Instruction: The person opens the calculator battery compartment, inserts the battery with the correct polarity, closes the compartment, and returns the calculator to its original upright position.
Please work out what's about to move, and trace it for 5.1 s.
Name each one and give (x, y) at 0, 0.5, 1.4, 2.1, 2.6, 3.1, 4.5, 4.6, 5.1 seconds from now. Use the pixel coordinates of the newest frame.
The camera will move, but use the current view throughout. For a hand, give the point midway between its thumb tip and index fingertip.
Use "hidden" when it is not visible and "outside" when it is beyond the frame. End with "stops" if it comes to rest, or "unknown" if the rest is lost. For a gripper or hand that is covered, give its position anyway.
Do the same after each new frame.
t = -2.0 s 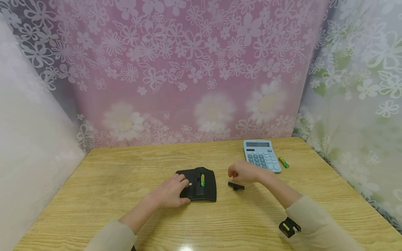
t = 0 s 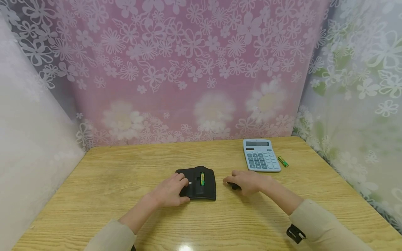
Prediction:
black battery cover: (234, 185) (235, 185) (229, 180) (211, 176) (204, 175) stops
right hand: (235, 186) (238, 185) (231, 180) (213, 176) (207, 175) stops

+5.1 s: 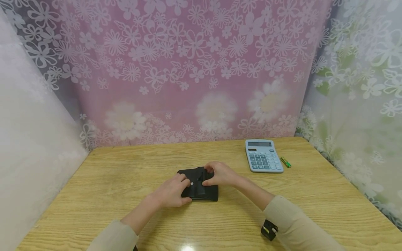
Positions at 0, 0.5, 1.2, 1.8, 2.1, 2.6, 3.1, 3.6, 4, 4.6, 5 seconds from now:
right hand: (207, 176) (206, 178) (207, 178) (209, 177) (209, 176) (208, 178) (208, 178) (211, 176) (220, 174) stops

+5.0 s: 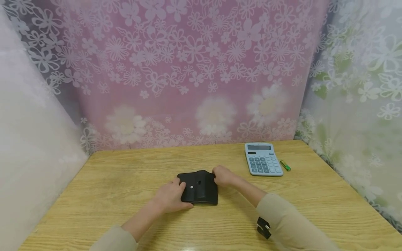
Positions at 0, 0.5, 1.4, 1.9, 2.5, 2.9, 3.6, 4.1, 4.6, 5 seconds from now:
black calculator: (198, 188) (198, 190) (201, 186) (208, 183) (218, 177) (227, 174) (237, 179) (253, 184) (272, 194) (283, 201)
black battery cover: (203, 183) (204, 185) (209, 180) (214, 176) (222, 169) hidden hidden hidden hidden hidden
left hand: (193, 196) (192, 195) (194, 190) (199, 188) (211, 184) (218, 183) (232, 189) (245, 195) (259, 203) (269, 209)
right hand: (219, 178) (222, 180) (224, 180) (230, 175) (240, 167) (247, 163) (259, 164) (273, 166) (286, 173) (292, 179)

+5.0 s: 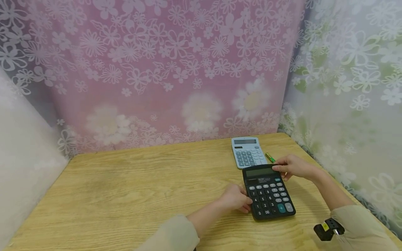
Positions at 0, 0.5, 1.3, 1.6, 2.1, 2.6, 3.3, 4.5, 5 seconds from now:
light blue calculator: (249, 153) (249, 153) (249, 153) (249, 153) (249, 153) (249, 153) (250, 151) (247, 152) (240, 148)
left hand: (255, 200) (259, 201) (260, 201) (257, 197) (240, 169) (241, 163) (246, 165) (234, 160) (228, 154)
right hand: (277, 170) (282, 175) (276, 175) (277, 174) (272, 149) (263, 132) (257, 139) (263, 143) (259, 139)

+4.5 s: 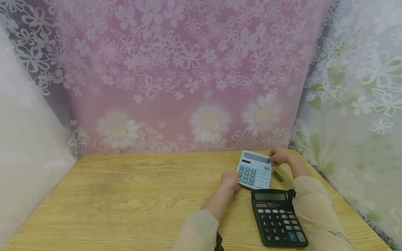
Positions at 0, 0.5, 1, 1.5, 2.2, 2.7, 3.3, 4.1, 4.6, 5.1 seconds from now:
light blue calculator: (254, 170) (248, 164) (238, 160) (225, 158) (211, 154) (201, 155) (194, 157) (186, 164) stops
left hand: (241, 175) (234, 168) (221, 164) (208, 162) (194, 154) (183, 154) (174, 156) (168, 164) (168, 167) (170, 170)
right hand: (272, 160) (269, 155) (262, 154) (250, 152) (237, 152) (228, 155) (221, 159) (216, 163) stops

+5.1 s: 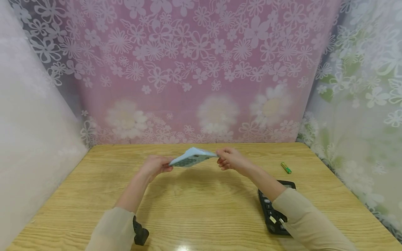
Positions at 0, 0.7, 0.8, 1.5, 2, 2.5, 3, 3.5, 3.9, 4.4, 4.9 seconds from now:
light blue calculator: (193, 157) (196, 170) (195, 171) (193, 185) (192, 188) stops
left hand: (178, 160) (180, 168) (180, 170) (181, 191) (180, 193) (180, 193) (180, 193) (180, 195) (180, 195) (186, 189) (190, 196)
right hand: (220, 153) (217, 163) (216, 164) (214, 176) (212, 181) (212, 182) (212, 183) (211, 183) (211, 183) (210, 176) (206, 182)

